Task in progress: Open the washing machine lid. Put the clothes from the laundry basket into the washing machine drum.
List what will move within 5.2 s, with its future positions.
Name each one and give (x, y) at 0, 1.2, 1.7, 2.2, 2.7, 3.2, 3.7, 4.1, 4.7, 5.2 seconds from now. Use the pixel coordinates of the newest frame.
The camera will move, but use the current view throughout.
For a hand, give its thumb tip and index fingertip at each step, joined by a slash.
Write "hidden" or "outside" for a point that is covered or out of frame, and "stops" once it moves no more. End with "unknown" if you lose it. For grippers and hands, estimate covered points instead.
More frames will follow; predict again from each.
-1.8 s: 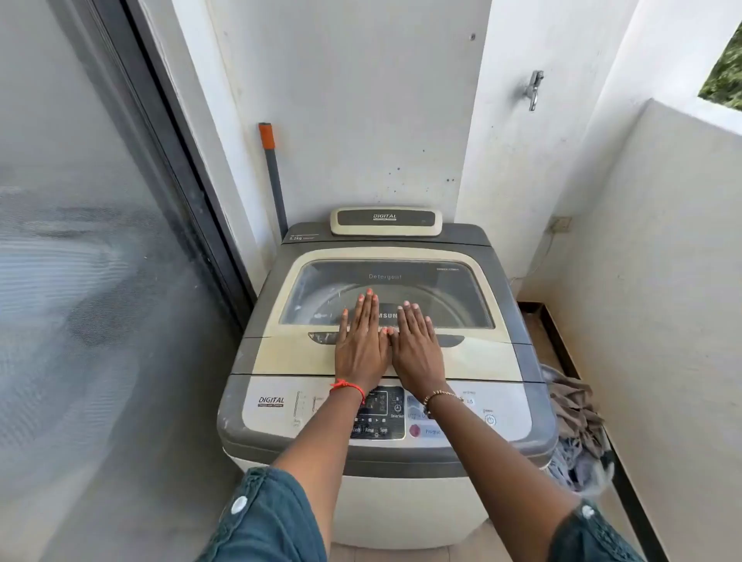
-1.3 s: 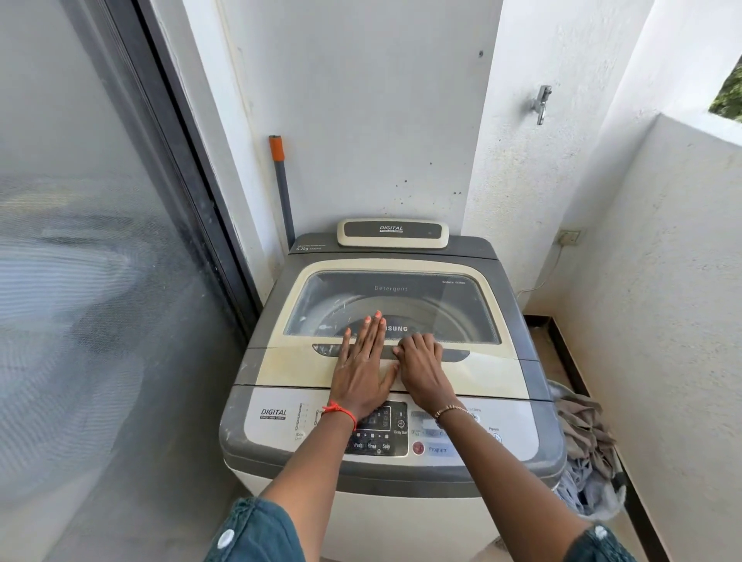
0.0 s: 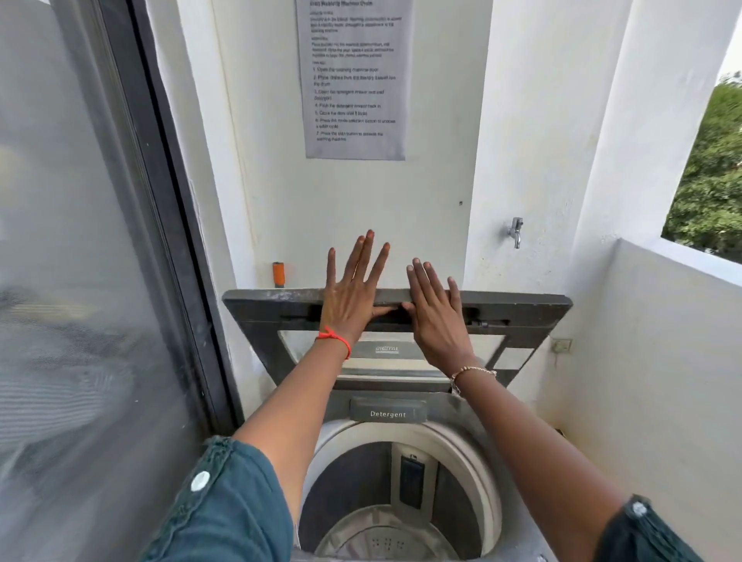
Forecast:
grey washing machine lid with window: (394, 336) (392, 309) (389, 311) stops
beige cloth: outside outside outside outside outside outside outside outside outside (625, 490)
left hand: (394, 309)/(377, 242) (386, 265)/(383, 235) (386, 264)/(379, 229) (445, 335)/(441, 292) (636, 462)/(633, 390) outside/(657, 487) outside/(600, 545) outside/(608, 559) outside (651, 484)/(651, 471)
right hand: (408, 298)/(412, 269) (412, 251)/(401, 240) (432, 265)/(412, 232) (522, 338)/(512, 302) (678, 467)/(698, 431) (672, 561)/(689, 510) outside outside outside (663, 534)/(659, 482)

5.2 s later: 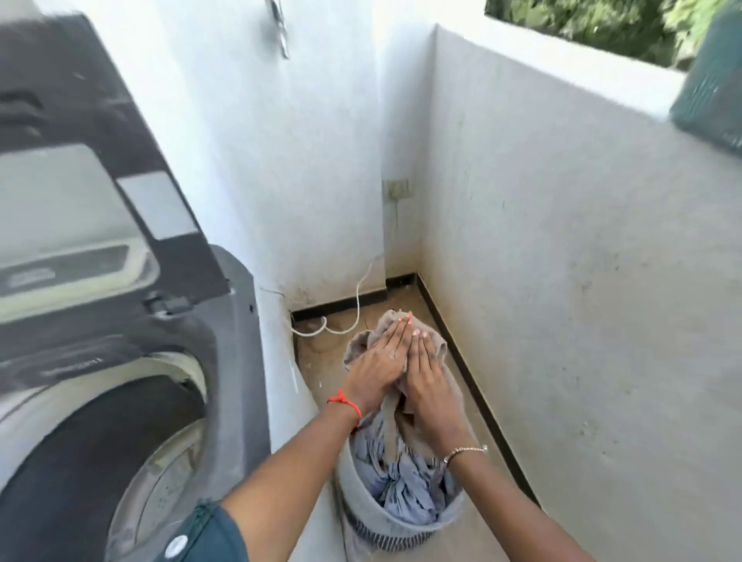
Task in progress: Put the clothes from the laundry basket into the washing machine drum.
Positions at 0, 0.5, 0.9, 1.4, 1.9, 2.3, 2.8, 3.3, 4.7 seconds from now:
beige cloth: (397, 353) outside outside (85, 509) (154, 498) stops
light grey-blue cloth: (403, 481) (403, 481) (403, 481) (403, 481) (403, 481) (403, 481) (403, 481) (403, 481) (406, 457)
left hand: (393, 357)/(406, 336) outside outside (69, 465)/(68, 407) (101, 446)/(77, 372) (280, 362)/(275, 281) (403, 439)/(412, 384) (394, 480)/(414, 437) (398, 476)/(400, 427)
right hand: (414, 396)/(416, 344) outside outside (99, 461)/(95, 424) (91, 428)/(84, 363) (321, 366)/(348, 295) (427, 457)/(450, 407) (397, 489)/(423, 437) (422, 475)/(405, 437)

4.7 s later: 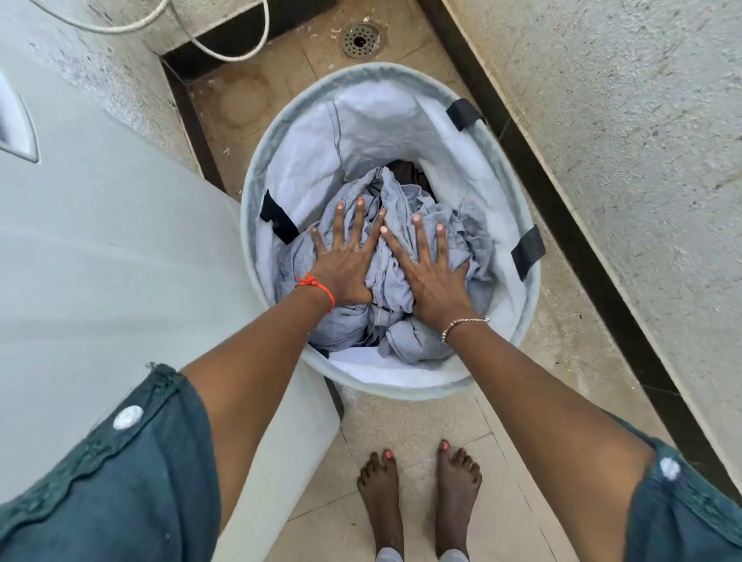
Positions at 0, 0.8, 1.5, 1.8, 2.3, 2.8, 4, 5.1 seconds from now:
light grey-blue cloth: (388, 264) (414, 234) hidden hidden hidden outside outside outside
bunch of blue, navy and grey clothes: hidden hidden (362, 257) (362, 257) (362, 257) (362, 257) (362, 257) (384, 244)
left hand: (385, 293)/(379, 210) (370, 276)/(381, 161) unknown
right hand: (428, 285)/(389, 226) (465, 268)/(429, 242) unknown

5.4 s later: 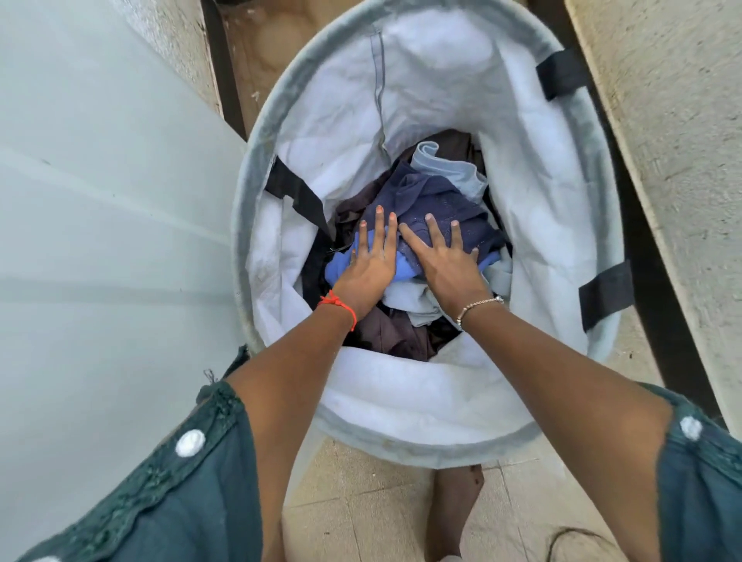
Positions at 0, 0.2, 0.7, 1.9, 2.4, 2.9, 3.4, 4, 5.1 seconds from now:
dark brown curtain: (392, 330) (392, 330) (392, 330) (392, 330) (392, 330) (392, 330) (392, 330) (392, 330) (414, 251)
left hand: (370, 250)/(382, 216) (369, 230)/(394, 198) unknown
right hand: (432, 262)/(405, 218) (435, 246)/(418, 194) unknown

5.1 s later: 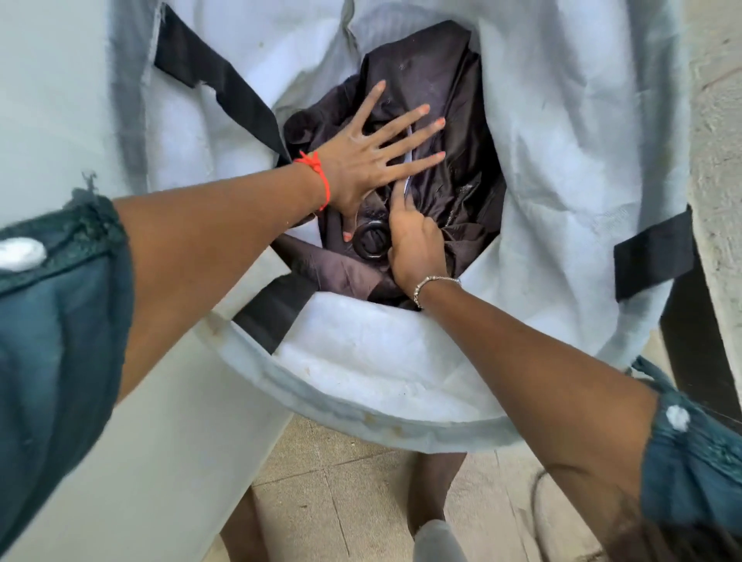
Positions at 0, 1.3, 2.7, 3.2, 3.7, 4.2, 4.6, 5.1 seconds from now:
navy blue satin curtain: hidden (388, 220) (388, 220) (388, 220) (388, 220) (388, 220) (388, 220) (381, 240)

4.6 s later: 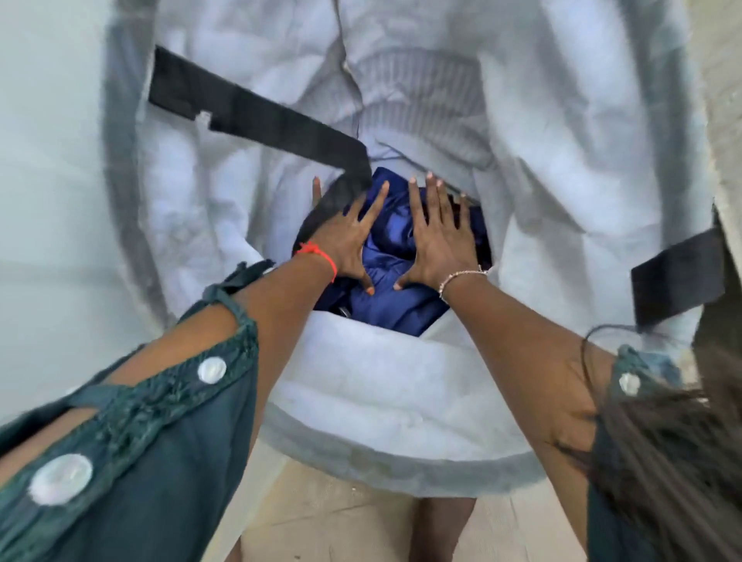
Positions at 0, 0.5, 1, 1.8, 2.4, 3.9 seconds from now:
navy blue satin curtain: (392, 255) (389, 265) (392, 278) hidden hidden hidden
left hand: (376, 291)/(381, 182) (376, 281)/(384, 198) (362, 241)/(379, 198) unknown
right hand: (396, 282)/(415, 178) (400, 268)/(395, 198) (416, 256)/(400, 207) unknown

